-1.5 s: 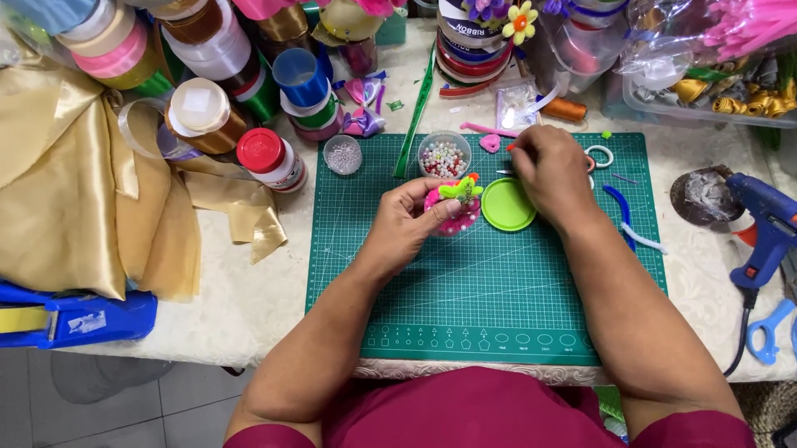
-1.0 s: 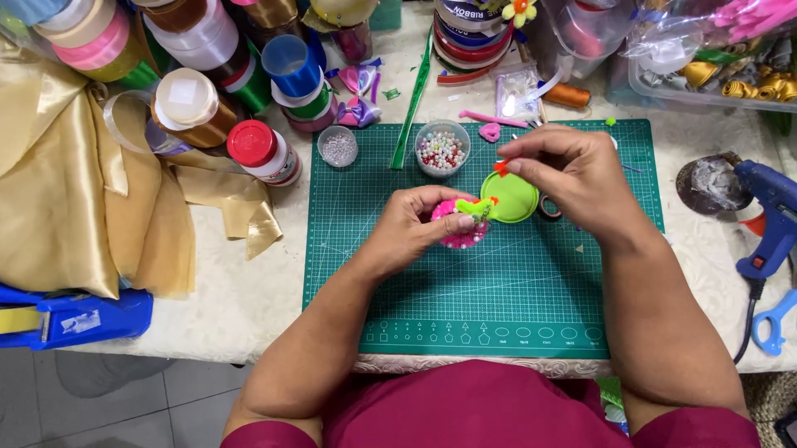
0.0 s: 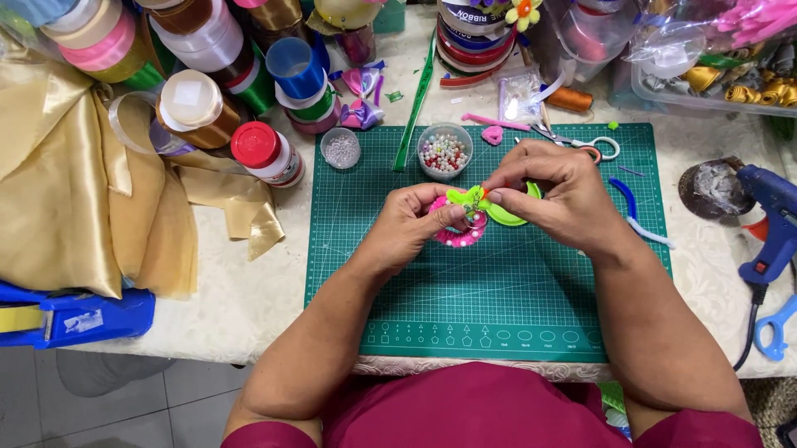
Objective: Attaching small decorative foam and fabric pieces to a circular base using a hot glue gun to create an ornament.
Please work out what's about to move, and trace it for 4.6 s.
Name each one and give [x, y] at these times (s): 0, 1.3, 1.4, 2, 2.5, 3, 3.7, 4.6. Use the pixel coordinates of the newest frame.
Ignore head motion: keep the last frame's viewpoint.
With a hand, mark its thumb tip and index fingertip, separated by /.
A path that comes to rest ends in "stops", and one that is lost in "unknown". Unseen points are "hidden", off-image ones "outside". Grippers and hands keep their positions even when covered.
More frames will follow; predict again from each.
pink ring ornament with green flower: [461, 217] [457, 208] [456, 208] [455, 207] [467, 229] [470, 237] stops
small orange decorative piece: [486, 195] [481, 185] [480, 188] [500, 173] [493, 204] [490, 224] [491, 222] [486, 215]
left hand: [466, 208]/[472, 195] [461, 202]/[464, 184] [463, 204]/[465, 184] [466, 207]/[467, 183] [482, 242]/[487, 216] [488, 259]/[492, 233] [486, 251]/[489, 230] [483, 239]/[486, 226]
right hand: [487, 195]/[483, 186] [489, 179]/[483, 178] [484, 185]/[481, 185] [509, 164]/[493, 160] [503, 198]/[497, 192] [501, 216]/[489, 216] [498, 218]/[485, 212] [493, 213]/[483, 211]

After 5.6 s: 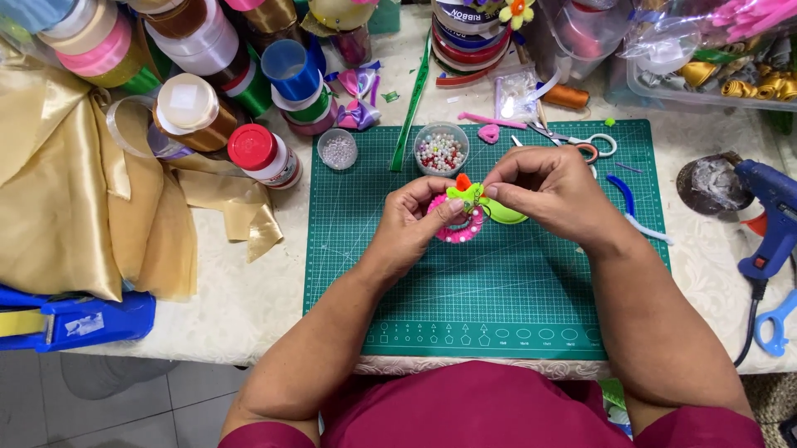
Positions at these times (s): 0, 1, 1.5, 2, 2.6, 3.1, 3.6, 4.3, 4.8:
pink ring ornament with green flower: [458, 213] [463, 224] [450, 227] [458, 239] stops
small orange decorative piece: [463, 182] [482, 186] [473, 203] [441, 192] [415, 176] [443, 205] [479, 236] [499, 255] [504, 266]
black and orange handled scissors: [577, 152] [577, 152] [577, 152] [577, 152] [562, 178] [584, 171] [513, 295] [523, 303] [529, 309]
left hand: [464, 202]/[466, 187] [474, 220]/[474, 205] [469, 216]/[462, 175] [454, 201]/[458, 178] [409, 182]/[406, 173] [441, 213]/[431, 196] [476, 241]/[453, 205] [493, 262]/[477, 221] [496, 277]/[485, 232]
right hand: [485, 192]/[482, 191] [485, 177]/[481, 176] [477, 194]/[475, 197] [596, 129]/[587, 116] [555, 206]/[587, 157] [600, 188]/[612, 177] [497, 331]/[513, 310] [507, 333]/[532, 322] [508, 344]/[538, 331]

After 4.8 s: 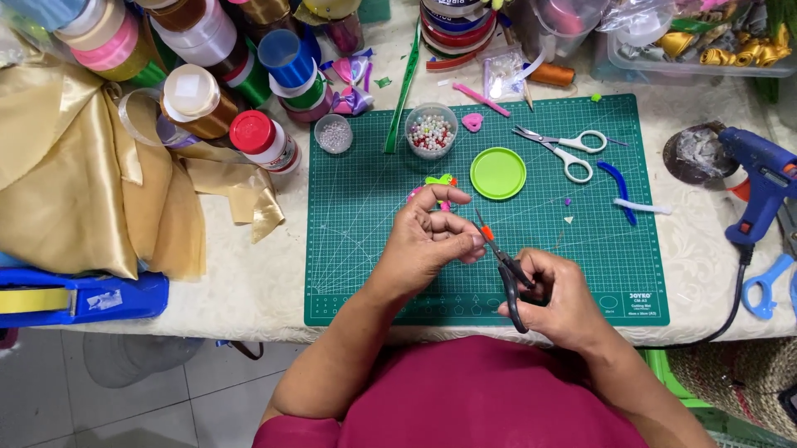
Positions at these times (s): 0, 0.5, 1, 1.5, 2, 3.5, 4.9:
small orange decorative piece: [487, 233] [486, 234] [491, 250] [448, 227] [408, 205] [435, 197] [474, 159]
black and orange handled scissors: [507, 268] [509, 270] [508, 274] [509, 272] [550, 241] [523, 199] [523, 199]
left hand: [480, 243]/[469, 202] [480, 243]/[469, 205] [484, 259]/[482, 215] [487, 255]/[483, 212] [403, 210]/[390, 186] [427, 194]/[415, 159] [460, 204]/[456, 177]
right hand: [494, 308]/[524, 296] [497, 305]/[530, 301] [495, 318]/[526, 300] [499, 309]/[532, 307] [573, 271]/[587, 215] [445, 195]/[432, 191] [474, 157]/[476, 146]

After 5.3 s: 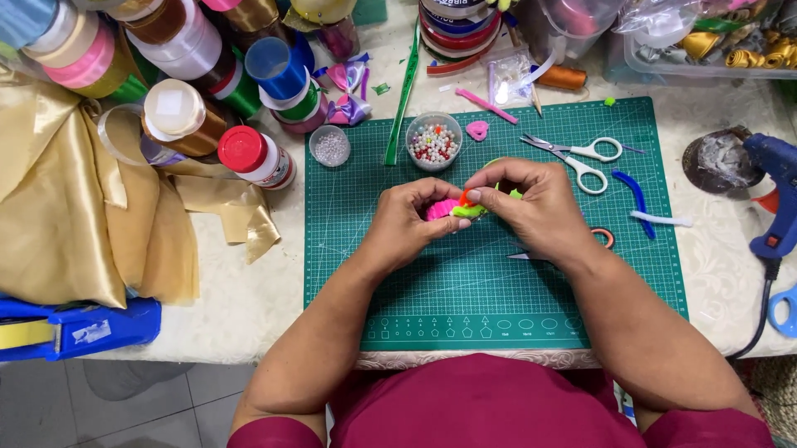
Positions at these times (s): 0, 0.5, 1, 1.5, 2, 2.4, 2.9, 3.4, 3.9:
small orange decorative piece: [466, 198] [465, 201] [468, 198] [469, 192] [458, 178] [459, 174] [460, 175] [472, 192] [471, 192]
left hand: [468, 226]/[465, 197] [466, 226]/[465, 199] [467, 221]/[468, 201] [473, 215]/[474, 198] [460, 197]/[461, 181] [455, 190]/[460, 177] [455, 191]/[462, 177] [468, 205]/[474, 195] [466, 204]/[471, 195]
right hand: [469, 192]/[467, 181] [469, 195]/[465, 188] [475, 190]/[469, 192] [486, 176]/[475, 173] [485, 181]/[478, 177] [484, 180]/[479, 178] [484, 182]/[477, 178] [478, 185]/[473, 186] [476, 185]/[473, 190]

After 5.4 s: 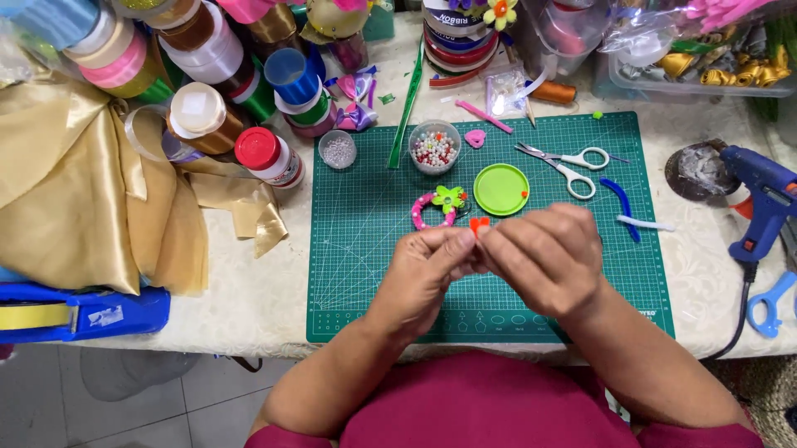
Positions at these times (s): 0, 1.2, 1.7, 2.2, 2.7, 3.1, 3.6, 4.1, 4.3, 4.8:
small orange decorative piece: [478, 225] [481, 270] [480, 274] [485, 278] [485, 280] [485, 280] [484, 282] stops
blue hot glue gun: [763, 187] [787, 218] [608, 338] [594, 329] [593, 333] stops
left hand: [475, 235]/[490, 240] [474, 275]/[477, 270] [472, 277]/[470, 275] [475, 282]/[475, 280] [475, 284]/[476, 282] [474, 284]/[474, 282] [475, 286]/[473, 284] [468, 288]/[473, 284] stops
right hand: [476, 234]/[485, 235] [761, 228]/[724, 241] [590, 355]/[584, 316] [571, 344]/[578, 304] [571, 346]/[573, 313] [566, 341]/[563, 330] [568, 344]/[567, 316] [570, 344]/[560, 340] [571, 346]/[561, 349] [567, 346]/[560, 328]

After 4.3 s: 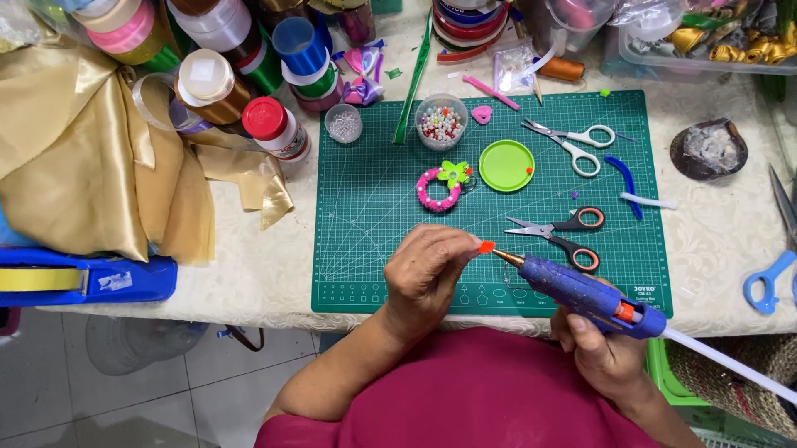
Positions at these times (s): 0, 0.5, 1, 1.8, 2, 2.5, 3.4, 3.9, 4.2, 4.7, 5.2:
small orange decorative piece: [486, 246] [486, 249] [487, 248] [489, 246] [486, 242] [488, 247] [485, 246] [484, 245] [483, 241] [477, 237] [463, 237]
blue hot glue gun: [593, 297] [589, 298] [590, 298] [587, 301] [596, 297] [598, 296] [592, 295] [590, 293] [588, 287] [580, 278] [551, 266]
left hand: [474, 249]/[479, 245] [472, 249]/[478, 246] [475, 250]/[479, 247] [479, 247]/[478, 245] [476, 245]/[475, 242] [477, 248]/[477, 246] [474, 247]/[478, 245] [476, 248]/[479, 245] [475, 242]/[476, 242] [470, 241]/[470, 238] [455, 238]/[454, 237]
right hand: [571, 314]/[561, 318] [567, 313]/[561, 298] [569, 312]/[560, 300] [570, 323]/[578, 278] [574, 317]/[583, 273] [575, 311]/[565, 327] [572, 311]/[564, 293] [569, 308]/[558, 312] [566, 303]/[560, 277] [564, 296]/[554, 289] [541, 280]/[529, 288]

